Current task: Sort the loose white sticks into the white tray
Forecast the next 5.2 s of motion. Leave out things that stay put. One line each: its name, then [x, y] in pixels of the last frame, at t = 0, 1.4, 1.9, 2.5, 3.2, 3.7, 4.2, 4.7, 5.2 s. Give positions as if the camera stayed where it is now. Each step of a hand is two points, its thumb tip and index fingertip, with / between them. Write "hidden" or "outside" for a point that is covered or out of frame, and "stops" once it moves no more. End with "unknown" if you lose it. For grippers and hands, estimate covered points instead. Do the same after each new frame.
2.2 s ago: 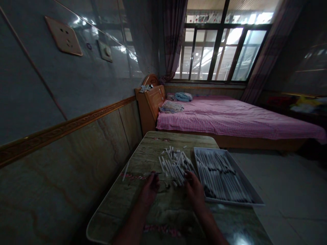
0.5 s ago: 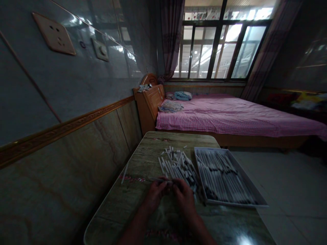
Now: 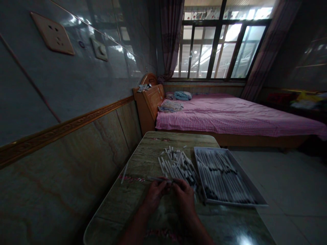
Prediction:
white pen-like stick: [162, 180] [164, 181] [164, 182] [165, 182] [166, 183] [166, 183] [167, 183] [183, 185] [218, 158]
left hand: [166, 182]/[165, 180] [171, 185]/[170, 185] [171, 185]/[169, 184] [172, 186]/[170, 185] [173, 187]/[170, 186] [166, 179]/[165, 180] [167, 181]/[166, 181] stops
right hand: [174, 184]/[172, 181] [177, 187]/[174, 195] [176, 187]/[174, 194] [176, 187]/[174, 195] [176, 190]/[172, 194] [177, 187]/[174, 198] [178, 184]/[172, 190] [197, 192]/[191, 189] [222, 161]/[220, 161]

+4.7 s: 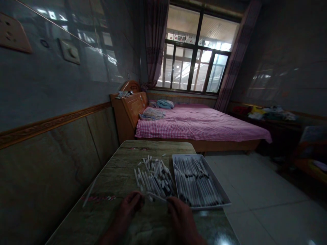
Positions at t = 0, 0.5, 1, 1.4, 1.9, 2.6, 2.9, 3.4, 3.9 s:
white pen-like stick: [157, 197] [193, 164] hidden hidden hidden hidden hidden hidden hidden
white pen-like stick: hidden hidden hidden hidden [142, 195] [138, 193] [138, 193] [135, 192] [132, 191]
left hand: [141, 195]/[141, 197] [142, 193]/[141, 195] [143, 192]/[142, 195] [144, 195]/[145, 196] [144, 195]/[146, 190] [138, 193]/[141, 190] [139, 192]/[142, 190] [135, 189]/[135, 189] [132, 189]/[131, 190]
right hand: [171, 202]/[165, 201] [196, 167]/[195, 167] [171, 176]/[168, 174] [167, 179]/[164, 174] [162, 187]/[161, 188] [168, 185]/[167, 185] [166, 185]/[166, 186] [155, 195]/[153, 192] [157, 201]/[153, 201]

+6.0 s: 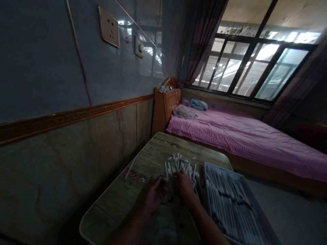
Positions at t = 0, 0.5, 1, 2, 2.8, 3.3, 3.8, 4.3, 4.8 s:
white pen-like stick: [162, 178] [162, 177] [164, 172] [164, 174] [164, 172] [164, 172] [164, 172] [165, 182] [176, 196]
left hand: [161, 178]/[162, 178] [160, 178]/[162, 177] [162, 179]/[162, 177] [162, 178]/[163, 178] [163, 178]/[163, 179] [162, 179]/[163, 178] [162, 179]/[164, 179] [165, 184]/[164, 181] [176, 198]/[173, 196]
right hand: [177, 178]/[174, 177] [191, 182]/[186, 179] [191, 183]/[187, 182] [185, 199]/[185, 186] [183, 203]/[182, 191] outside/[156, 235] [168, 232]/[167, 231] [187, 213]/[182, 203] [190, 211]/[186, 202]

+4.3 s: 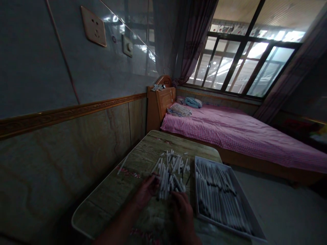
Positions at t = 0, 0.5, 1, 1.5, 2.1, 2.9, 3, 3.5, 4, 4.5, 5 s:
white pen-like stick: [156, 176] [165, 188] [166, 191] [166, 192] [167, 190] [168, 192] [168, 192] [167, 193] stops
left hand: [156, 177]/[155, 175] [164, 189]/[162, 188] [167, 191]/[164, 188] [167, 191]/[164, 188] [165, 189]/[162, 187] [168, 192]/[164, 189] [167, 192]/[164, 189] [167, 191]/[164, 190] [168, 192]/[165, 191] stops
right hand: [176, 202]/[171, 194] [178, 201]/[175, 193] [178, 201]/[178, 191] [179, 200]/[178, 193] [179, 200]/[175, 195] [178, 199]/[177, 196] [178, 199]/[177, 196] [177, 198]/[174, 200] unknown

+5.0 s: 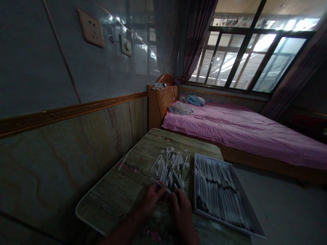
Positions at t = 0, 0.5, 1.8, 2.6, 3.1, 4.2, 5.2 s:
white pen-like stick: [163, 187] [164, 187] [166, 185] [226, 192] [223, 174] hidden hidden
white pen-like stick: hidden hidden hidden hidden hidden [167, 185] [153, 179]
left hand: [167, 187]/[164, 187] [166, 187]/[164, 188] [172, 194]/[170, 190] [174, 196]/[170, 196] [174, 197]/[171, 197] [169, 189]/[170, 187] [160, 180]/[160, 182]
right hand: [174, 193]/[171, 199] [175, 195]/[171, 199] [177, 193]/[173, 199] [229, 199]/[224, 196] [227, 180]/[225, 179] [177, 190]/[176, 190] [183, 172]/[184, 172]

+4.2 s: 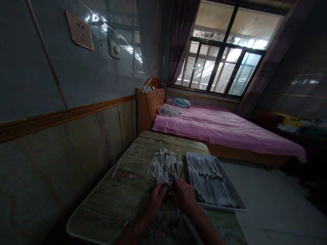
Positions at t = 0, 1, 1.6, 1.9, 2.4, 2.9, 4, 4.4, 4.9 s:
white pen-like stick: [165, 184] [152, 180] [152, 183] [152, 181] [153, 181] [154, 180] [158, 181] stops
left hand: [168, 187]/[168, 186] [158, 180]/[158, 183] [155, 179]/[156, 182] [155, 180]/[155, 182] [159, 182]/[159, 185] [154, 180]/[154, 181] [160, 182]/[157, 182] stops
right hand: [174, 188]/[173, 188] [178, 170]/[178, 171] [172, 192]/[173, 195] [173, 193]/[171, 195] [171, 192]/[169, 194] [181, 200]/[178, 199] [200, 216]/[193, 210] [188, 213]/[181, 202] [181, 202]/[176, 195]

